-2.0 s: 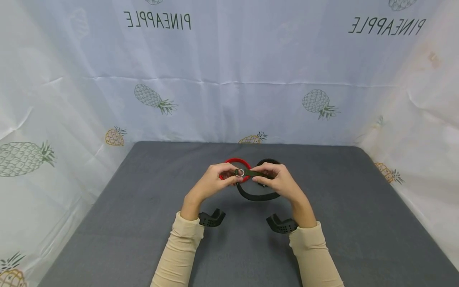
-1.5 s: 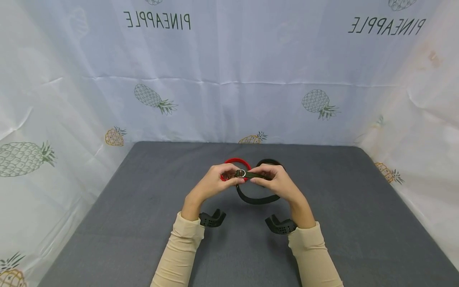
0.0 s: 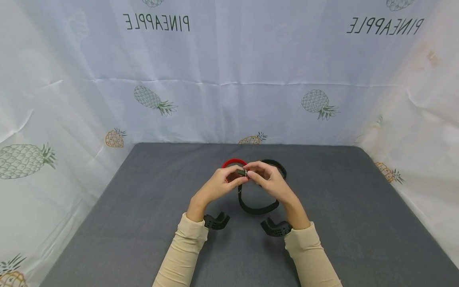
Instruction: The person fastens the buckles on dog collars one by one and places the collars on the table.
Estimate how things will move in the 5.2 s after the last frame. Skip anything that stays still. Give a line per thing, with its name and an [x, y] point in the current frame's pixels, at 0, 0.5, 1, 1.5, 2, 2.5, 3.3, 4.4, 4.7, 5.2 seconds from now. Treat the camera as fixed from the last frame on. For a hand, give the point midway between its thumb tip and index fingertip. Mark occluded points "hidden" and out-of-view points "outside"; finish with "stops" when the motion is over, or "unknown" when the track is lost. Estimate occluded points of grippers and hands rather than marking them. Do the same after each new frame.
olive green dog collar: [258, 191] [259, 190] [258, 189] [256, 186] [252, 185] [251, 186] [250, 185] [250, 179] stops
left hand: [248, 180] [247, 188] [244, 185] [245, 178] [245, 175] [245, 176] [244, 171] [230, 160] [243, 168] [246, 172]
right hand: [245, 173] [247, 176] [247, 176] [249, 176] [249, 176] [247, 176] [246, 173] [253, 168] [250, 168] [249, 170]

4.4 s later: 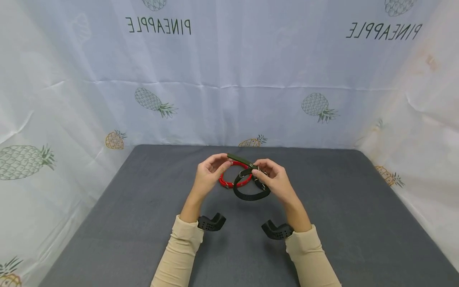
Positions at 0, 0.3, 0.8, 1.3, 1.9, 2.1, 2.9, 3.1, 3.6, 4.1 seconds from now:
left hand: [230, 162] [243, 171] [247, 174] stops

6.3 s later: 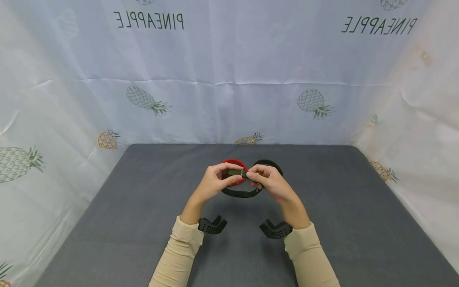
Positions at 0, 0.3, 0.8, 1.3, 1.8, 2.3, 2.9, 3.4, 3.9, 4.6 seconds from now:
olive green dog collar: [241, 183] [240, 183] [236, 180] [242, 177] [255, 167] [264, 164] [279, 166] [289, 168] [296, 171] [299, 172]
left hand: [242, 175] [241, 174] [236, 170] [232, 166] [222, 160] stops
right hand: [248, 178] [248, 175] [251, 178] [256, 179] [266, 171] [278, 168] [292, 170] [301, 175] [304, 177] [306, 182]

